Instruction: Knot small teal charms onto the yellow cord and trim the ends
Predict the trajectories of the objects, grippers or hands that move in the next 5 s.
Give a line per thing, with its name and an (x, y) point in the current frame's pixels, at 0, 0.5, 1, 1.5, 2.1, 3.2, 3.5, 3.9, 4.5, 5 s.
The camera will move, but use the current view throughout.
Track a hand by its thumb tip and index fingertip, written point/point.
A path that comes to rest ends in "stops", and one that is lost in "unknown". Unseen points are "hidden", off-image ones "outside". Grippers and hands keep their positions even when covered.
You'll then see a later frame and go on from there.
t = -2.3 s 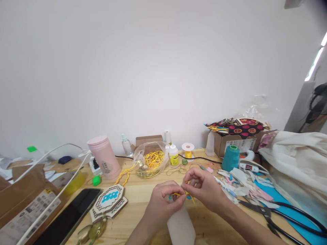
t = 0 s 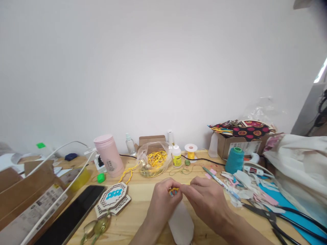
left hand: (179, 191)/(184, 192) (187, 191)/(187, 191) (180, 183)/(181, 184) (186, 190)/(188, 191) (186, 187)/(185, 188) (184, 186)/(185, 185) (186, 187)/(185, 188) (184, 183)/(183, 184) (181, 184)/(183, 184) (185, 191)/(190, 194)
right hand: (188, 188)/(181, 190) (186, 182)/(192, 177) (186, 185)/(185, 188) (186, 182)/(191, 177) (185, 182)/(190, 179) (185, 182)/(193, 185) (185, 181)/(192, 182) (188, 183)/(186, 188) (188, 182)/(187, 184) (188, 186)/(189, 188)

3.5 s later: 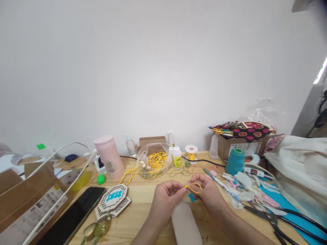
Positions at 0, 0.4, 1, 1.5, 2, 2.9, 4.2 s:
left hand: (187, 188)/(185, 190) (185, 184)/(183, 185) (182, 186)/(184, 186) (185, 192)/(191, 196) (189, 196)/(192, 198) (184, 192)/(187, 194) (180, 181)/(175, 176)
right hand: (186, 183)/(193, 183) (189, 184)/(187, 190) (189, 184)/(188, 186) (189, 188)/(190, 190) (192, 194)/(196, 189) unknown

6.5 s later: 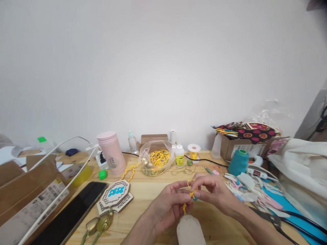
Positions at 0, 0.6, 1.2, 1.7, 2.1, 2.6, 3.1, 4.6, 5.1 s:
left hand: (191, 199)/(190, 183) (192, 192)/(188, 182) (191, 194)/(190, 188) (186, 189)/(184, 180) (188, 189)/(185, 181) (190, 190)/(186, 181) (188, 190)/(184, 181) (191, 196)/(189, 185) (189, 191)/(188, 181)
right hand: (194, 193)/(191, 194) (192, 187)/(191, 193) (193, 190)/(188, 194) (194, 187)/(187, 182) (193, 190)/(189, 193) (190, 185)/(190, 191) (190, 190)/(187, 190) (192, 194)/(189, 198) (192, 190)/(191, 195)

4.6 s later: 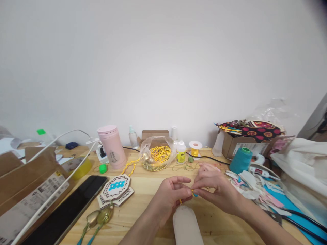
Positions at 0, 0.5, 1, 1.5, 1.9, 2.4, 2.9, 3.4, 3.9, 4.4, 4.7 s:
pale ornament with yellow cord and teal charms: (186, 212) (187, 211) (186, 211) (186, 212) (186, 212) (187, 211) (185, 205) (185, 205) (186, 206) stops
left hand: (193, 192)/(190, 181) (191, 187)/(190, 177) (193, 188)/(190, 177) (192, 191)/(190, 180) (191, 190)/(189, 180) (192, 189)/(189, 178) (191, 182)/(185, 171) (189, 180)/(184, 169) stops
right hand: (194, 191)/(191, 194) (195, 186)/(193, 191) (194, 187)/(193, 191) (193, 187)/(191, 191) (193, 192)/(187, 189) (194, 188)/(190, 190) (193, 180)/(189, 181) (194, 181)/(189, 181) (197, 180)/(194, 181) (195, 184)/(192, 185) (196, 181)/(193, 185)

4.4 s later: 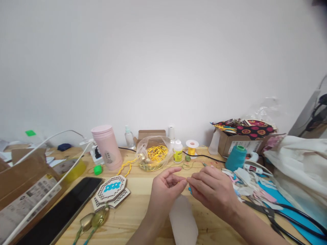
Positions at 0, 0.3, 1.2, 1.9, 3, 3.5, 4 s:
pale ornament with yellow cord and teal charms: (183, 207) (183, 207) (183, 204) (183, 199) (186, 208) (186, 206) (186, 204)

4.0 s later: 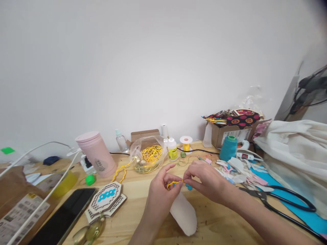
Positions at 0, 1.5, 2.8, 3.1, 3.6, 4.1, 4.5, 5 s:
pale ornament with yellow cord and teal charms: (182, 202) (183, 202) (182, 203) (183, 204) (183, 205) (179, 207) stops
left hand: (183, 179)/(174, 164) (182, 179)/(175, 164) (183, 178)/(175, 165) (185, 180)/(176, 166) (185, 179)/(177, 168) (186, 180)/(181, 172) stops

